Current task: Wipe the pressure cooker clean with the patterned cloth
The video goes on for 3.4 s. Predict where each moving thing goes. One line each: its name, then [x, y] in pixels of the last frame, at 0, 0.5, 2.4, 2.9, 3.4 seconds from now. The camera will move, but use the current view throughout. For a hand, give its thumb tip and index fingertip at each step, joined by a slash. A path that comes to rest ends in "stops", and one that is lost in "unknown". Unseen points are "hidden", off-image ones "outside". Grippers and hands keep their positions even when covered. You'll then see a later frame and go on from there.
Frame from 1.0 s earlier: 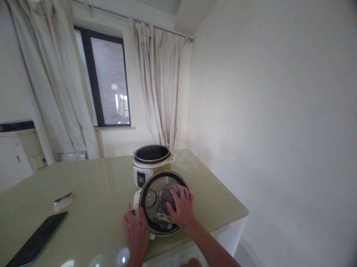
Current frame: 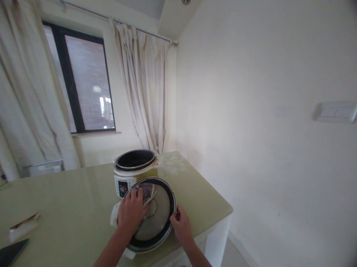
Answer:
gray patterned cloth: [145, 194] [161, 217] [163, 215] [164, 205] [150, 204]
left hand: [143, 202]/[141, 189] [157, 227]/[159, 209] [160, 223]/[160, 211] [163, 213]/[162, 202] [149, 202]/[144, 196]

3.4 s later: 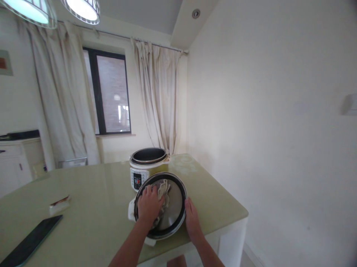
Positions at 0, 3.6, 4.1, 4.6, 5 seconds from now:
round pressure cooker lid: [161, 206] [189, 182] [185, 167] stops
gray patterned cloth: [161, 197] hidden [133, 222] [155, 214] [154, 207]
right hand: [186, 199]/[183, 195] [200, 188]/[205, 192] [183, 175]/[184, 176] [157, 220]/[156, 193] [156, 213]/[160, 191]

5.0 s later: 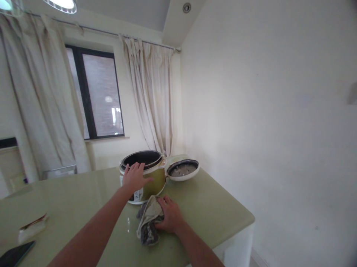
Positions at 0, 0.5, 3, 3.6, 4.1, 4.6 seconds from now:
gray patterned cloth: [150, 220] [172, 188] [146, 167] [143, 185] [141, 174] [148, 178]
white and green pressure cooker: [143, 177] [136, 193] [137, 213] stops
left hand: [149, 175]/[144, 164] [144, 191]/[142, 180] [99, 225]/[111, 213] [84, 219]/[96, 209] [113, 179]/[114, 176] [110, 183]/[115, 176]
right hand: [152, 228]/[156, 200] [174, 191]/[175, 187] [134, 187]/[132, 189] [144, 187]/[139, 182] [146, 169]/[137, 163] [150, 178]/[150, 160]

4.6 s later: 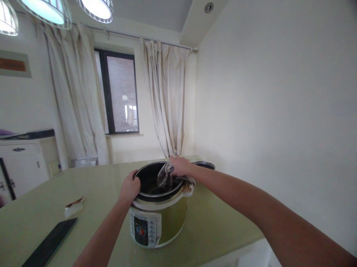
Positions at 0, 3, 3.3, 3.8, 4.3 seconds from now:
right hand: [170, 177]/[169, 160] [171, 173]/[173, 164] [165, 169]/[163, 161] [169, 173]/[169, 164] [174, 179]/[175, 168]

